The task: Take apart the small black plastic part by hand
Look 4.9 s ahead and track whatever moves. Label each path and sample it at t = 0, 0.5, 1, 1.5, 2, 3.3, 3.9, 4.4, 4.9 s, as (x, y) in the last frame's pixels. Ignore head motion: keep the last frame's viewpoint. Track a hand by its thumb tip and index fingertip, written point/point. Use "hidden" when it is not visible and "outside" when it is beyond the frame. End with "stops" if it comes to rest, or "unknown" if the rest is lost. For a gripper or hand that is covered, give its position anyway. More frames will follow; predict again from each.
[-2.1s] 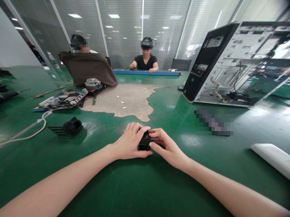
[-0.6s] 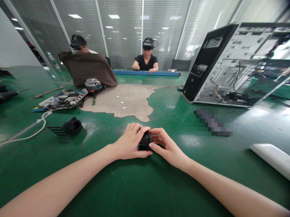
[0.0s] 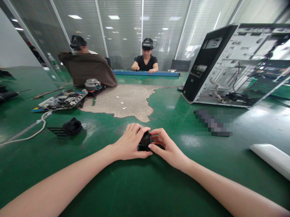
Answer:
left hand: (156, 154)/(156, 130) (156, 154)/(156, 131) (152, 149)/(156, 130) stops

